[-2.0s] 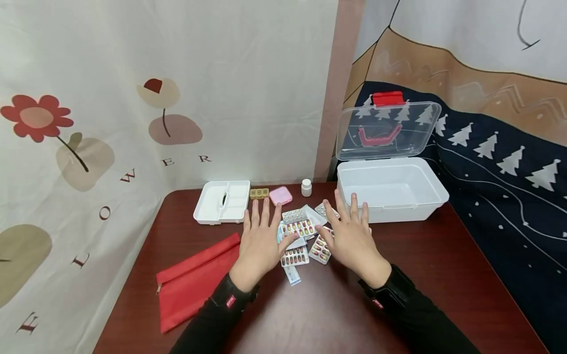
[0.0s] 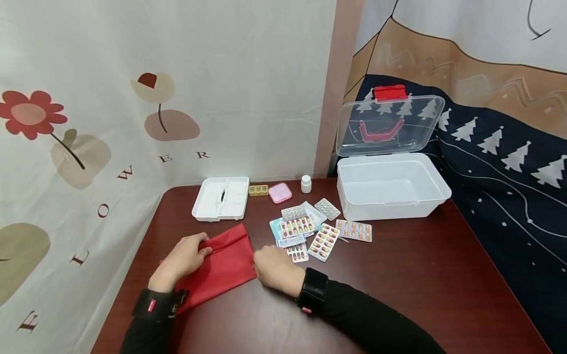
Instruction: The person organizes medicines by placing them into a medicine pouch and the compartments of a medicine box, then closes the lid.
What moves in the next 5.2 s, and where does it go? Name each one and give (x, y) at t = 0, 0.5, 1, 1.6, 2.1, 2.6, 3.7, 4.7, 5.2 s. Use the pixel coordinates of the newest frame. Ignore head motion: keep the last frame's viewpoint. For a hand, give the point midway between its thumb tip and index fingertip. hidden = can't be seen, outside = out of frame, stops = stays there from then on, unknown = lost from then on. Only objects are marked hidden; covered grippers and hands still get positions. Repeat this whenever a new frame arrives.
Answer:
red zippered pouch: (213, 267) (220, 246) (228, 229) (232, 234) (233, 236) (239, 231) (248, 229) (243, 229) (243, 229)
left hand: (210, 251) (219, 228) (226, 216) (233, 223) (234, 224) (237, 222) (234, 218) (229, 217) (229, 218)
right hand: (259, 269) (267, 252) (243, 242) (240, 238) (240, 239) (257, 237) (278, 227) (336, 227) (341, 237)

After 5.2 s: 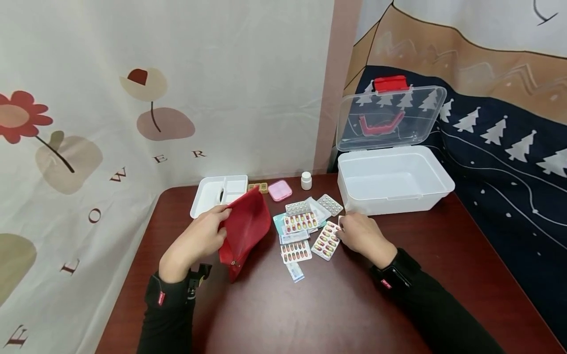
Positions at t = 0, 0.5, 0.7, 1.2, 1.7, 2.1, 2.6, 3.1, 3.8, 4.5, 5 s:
blister pack of red-yellow capsules: (327, 240) (327, 239) (326, 240) (326, 241) (304, 225) (265, 221) (249, 231) (250, 239) stops
blue-white adhesive bandage: (294, 237) (294, 237) (294, 237) (294, 237) (294, 237) (294, 237) (294, 237) (294, 237) (294, 237) (294, 236) (272, 216)
right hand: (345, 235) (343, 233) (340, 232) (337, 232) (311, 214) (273, 206) (250, 213) (254, 217) (310, 232) (312, 233) (283, 217)

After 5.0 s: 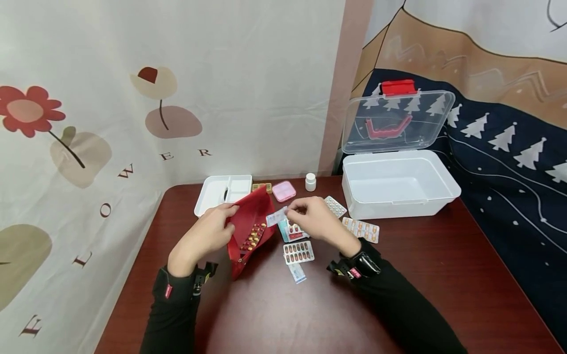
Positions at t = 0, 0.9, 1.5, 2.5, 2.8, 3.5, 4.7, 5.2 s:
blue-white adhesive bandage: (277, 216) (249, 240) (247, 239) (247, 239) (247, 239) (247, 239) (247, 239) hidden
blister pack of dark capsules: (299, 252) (299, 252) (299, 252) (299, 253) (302, 254) (303, 237) (255, 231) (254, 238)
right hand: (288, 218) (255, 229) (295, 234) (306, 256) (310, 256) (310, 239) (256, 227) (260, 228)

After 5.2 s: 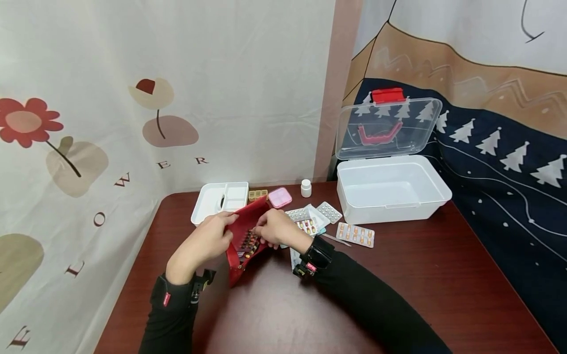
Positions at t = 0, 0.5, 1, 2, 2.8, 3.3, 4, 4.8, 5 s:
blue-white adhesive bandage: (295, 259) (295, 259) (295, 258) (293, 251) (274, 230) (253, 231) (245, 243) stops
right hand: (256, 234) (286, 236) (299, 257) (303, 257) (278, 229) (256, 229) (247, 240) (285, 216) (298, 214)

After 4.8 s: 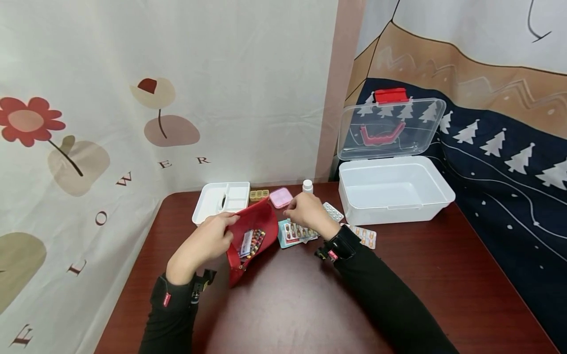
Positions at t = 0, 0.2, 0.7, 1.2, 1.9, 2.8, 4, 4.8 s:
blister pack of red-yellow capsules: (300, 231) (300, 231) (300, 231) (300, 232) (298, 230) (283, 223) (256, 229) (256, 231)
right hand: (287, 217) (300, 215) (315, 227) (318, 228) (310, 228) (296, 217) (258, 228) (257, 229)

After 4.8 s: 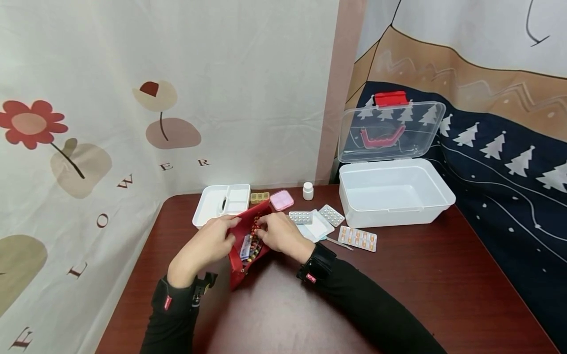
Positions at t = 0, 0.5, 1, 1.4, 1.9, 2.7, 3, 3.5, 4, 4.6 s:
blister pack of orange pills: (357, 238) (357, 238) (357, 238) (357, 238) (355, 238) (345, 240) (322, 235) (276, 234) (256, 236) (251, 242)
right hand: (258, 231) (259, 234) (295, 235) (349, 238) (371, 247) (362, 240) (337, 238) (290, 236) (264, 237) (267, 237)

